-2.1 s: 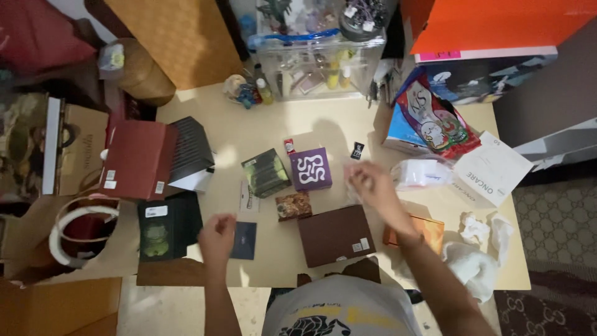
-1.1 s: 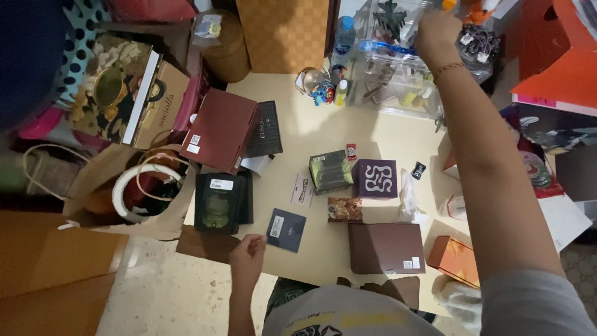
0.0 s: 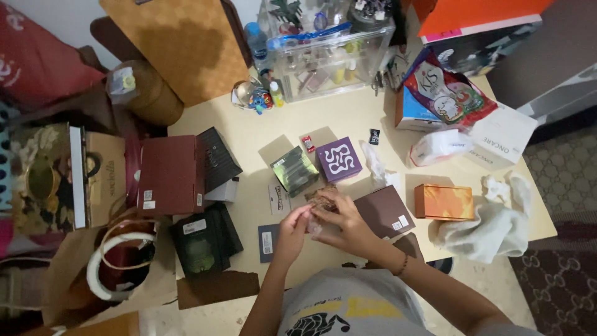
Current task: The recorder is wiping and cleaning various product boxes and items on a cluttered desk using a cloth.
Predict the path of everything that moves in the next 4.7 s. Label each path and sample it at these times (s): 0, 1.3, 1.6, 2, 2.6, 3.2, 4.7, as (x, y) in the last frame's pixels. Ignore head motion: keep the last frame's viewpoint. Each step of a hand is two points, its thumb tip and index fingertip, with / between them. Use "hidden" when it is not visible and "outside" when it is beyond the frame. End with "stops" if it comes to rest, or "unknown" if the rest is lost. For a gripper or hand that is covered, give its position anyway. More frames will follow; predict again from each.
small clear cartoon charm: (313, 224) (470, 212) (527, 256) (579, 307) (556, 278) (463, 206) outside
left hand: (307, 213)/(313, 208) (458, 204)/(455, 203) (518, 243)/(514, 243) (575, 292)/(571, 290) (551, 264)/(546, 263) (455, 197)/(451, 197) outside
right hand: (315, 240)/(312, 212) (500, 238)/(511, 221) (582, 296)/(594, 282) outside outside (531, 234)/(526, 225) (393, 113)/(389, 107)

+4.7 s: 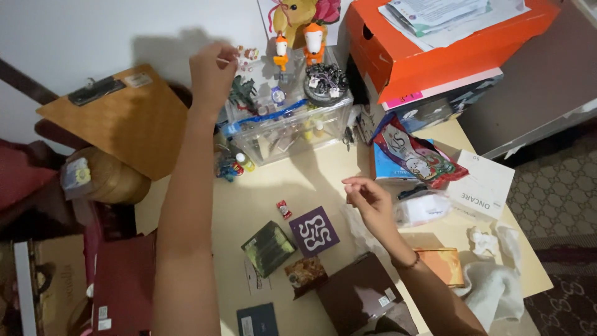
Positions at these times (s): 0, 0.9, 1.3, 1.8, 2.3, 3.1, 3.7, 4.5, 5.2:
small clear cartoon charm: (245, 58) (284, 259) (272, 296) (285, 296) (288, 297) hidden hidden hidden (287, 301)
purple box with white pattern: (313, 231) (310, 236) (321, 198) (317, 223) stops
red KIS mint candy bag: (417, 156) (417, 156) (417, 156) (417, 156) (403, 145) (292, 295) (259, 299) (270, 300) (344, 295)
white cotton pad pack: (423, 208) (423, 208) (423, 208) (423, 208) (423, 208) (423, 208) (437, 172) (380, 219) (380, 219)
blue toy car: hidden hidden hidden hidden hidden hidden (436, 224) (404, 197) (447, 171)
left hand: (236, 62)/(237, 54) (274, 251)/(277, 254) (259, 291)/(266, 290) (278, 302)/(280, 290) (277, 312)/(279, 299) (283, 299)/(296, 285) (250, 306)/(259, 292) (260, 305)/(267, 290) (341, 295)/(319, 283)
right hand: (349, 190)/(344, 183) (320, 267)/(308, 214) (324, 227)/(331, 180) (322, 261)/(322, 220) (435, 158)/(454, 145) (380, 286)/(373, 246) (446, 196)/(481, 166) (405, 199)/(403, 191) (445, 177)/(448, 160)

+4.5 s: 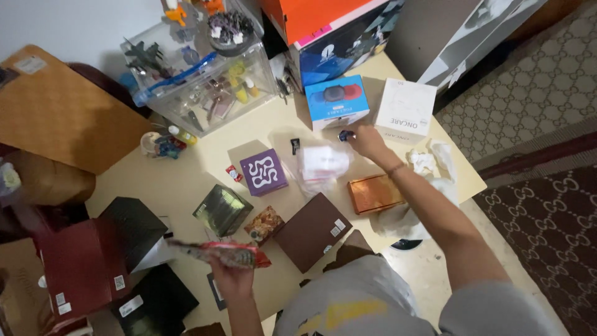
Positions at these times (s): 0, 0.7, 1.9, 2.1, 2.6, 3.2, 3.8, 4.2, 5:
red KIS mint candy bag: (222, 253) (296, 236) (289, 235) stops
blue toy car: (347, 136) (371, 97) (172, 53) (175, 54) (176, 41) stops
blue and white speaker box: (337, 101) (337, 101) (337, 101) (337, 101) (337, 101) (344, 101) (327, 129) (342, 140) (314, 114)
left hand: (211, 258)/(217, 244) (291, 236)/(271, 230) (242, 247)/(237, 236) (242, 249)/(235, 240) (245, 247)/(237, 238) (305, 168)/(294, 150) (314, 141)/(302, 142) (339, 163)/(308, 144) (308, 139)/(294, 107)
right hand: (348, 139)/(345, 131) (369, 102)/(370, 86) (186, 69)/(173, 72) (191, 68)/(174, 72) (175, 52)/(151, 52) (355, 93)/(358, 92) (342, 130)/(351, 115) (365, 142)/(375, 128) (415, 125)/(447, 106)

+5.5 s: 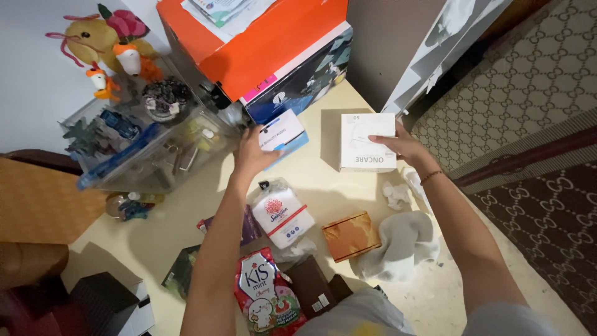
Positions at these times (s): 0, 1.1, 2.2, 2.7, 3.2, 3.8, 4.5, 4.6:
blue and white speaker box: (283, 135) (287, 164) (285, 153) (286, 157) (288, 143) (294, 124) (283, 130) (283, 130)
white ONCARE box: (368, 142) (328, 198) (328, 198) (328, 198) (328, 198) (328, 198) (320, 195) (320, 192)
white cleaning cloth: (403, 245) (396, 260) (338, 88) (350, 110) (400, 210) (402, 243) (385, 246) (385, 246)
left hand: (279, 152)/(260, 123) (272, 177)/(271, 146) (275, 171)/(275, 144) (275, 173)/(273, 146) (278, 158)/(271, 128) (285, 143)/(271, 123) (304, 185)/(297, 175) (303, 178)/(298, 170)
right hand: (369, 139)/(382, 123) (395, 249)/(384, 237) (325, 104)/(327, 85) (337, 124)/(339, 103) (411, 215)/(409, 196) (391, 273)/(382, 234) (329, 190)/(334, 182) (331, 184)/(330, 181)

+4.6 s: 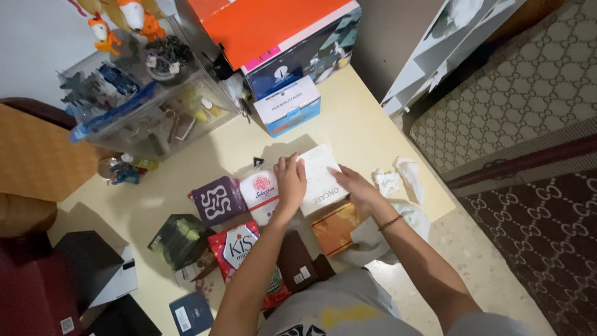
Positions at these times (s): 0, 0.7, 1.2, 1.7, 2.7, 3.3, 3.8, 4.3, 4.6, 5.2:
white ONCARE box: (319, 178) (361, 137) (343, 74) (338, 72) stops
white cleaning cloth: (387, 235) (387, 235) (387, 235) (387, 235) (399, 221) (386, 212) (365, 199) (274, 251) (175, 332) outside
maroon box with white labels: hidden hidden hidden hidden (54, 294) (54, 294) (53, 301) (124, 294) (190, 280) (185, 304)
left hand: (303, 162)/(299, 153) (325, 138)/(325, 134) (296, 127)/(272, 111) (318, 193)/(302, 166) (264, 269)/(251, 255) (81, 335)/outside outside/(63, 324) outside/(106, 321) (174, 327)/(162, 303) outside/(176, 316)
right hand: (332, 170)/(330, 168) (366, 131)/(384, 125) (353, 62)/(370, 59) (348, 155)/(355, 136) (371, 224)/(379, 201) (368, 209)/(378, 196) (376, 211)/(378, 196) (298, 234)/(295, 227) (208, 323)/(206, 295) outside

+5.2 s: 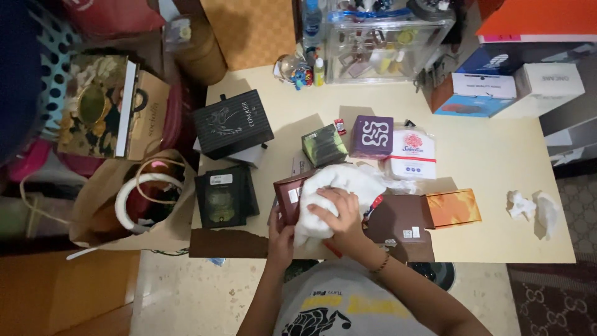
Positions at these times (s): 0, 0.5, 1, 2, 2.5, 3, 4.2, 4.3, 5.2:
red KIS mint candy bag: (343, 207) (343, 207) (343, 207) (343, 207) (346, 212) (324, 187) (419, 85) (424, 78) (423, 84)
white cleaning cloth: (338, 198) (373, 209) (390, 214) (419, 217) (522, 211) (566, 227) (506, 209) (510, 204) (506, 185)
maroon box with white labels: (297, 198) (317, 204) (325, 189) (373, 202) (442, 158) stops
left hand: (292, 225)/(285, 202) (289, 218)/(287, 199) (303, 199)/(305, 193) (358, 184)/(358, 174) (345, 193)/(335, 177) (322, 195)/(321, 200) (435, 78)/(436, 70) (440, 72)/(442, 63) (455, 65)/(451, 47)
right hand: (314, 220)/(310, 206) (380, 211)/(382, 188) (396, 220)/(402, 196) (417, 210)/(422, 187) (538, 205)/(550, 198) (588, 226)/outside (514, 208)/(517, 197) (516, 201)/(518, 190) (509, 184)/(505, 181)

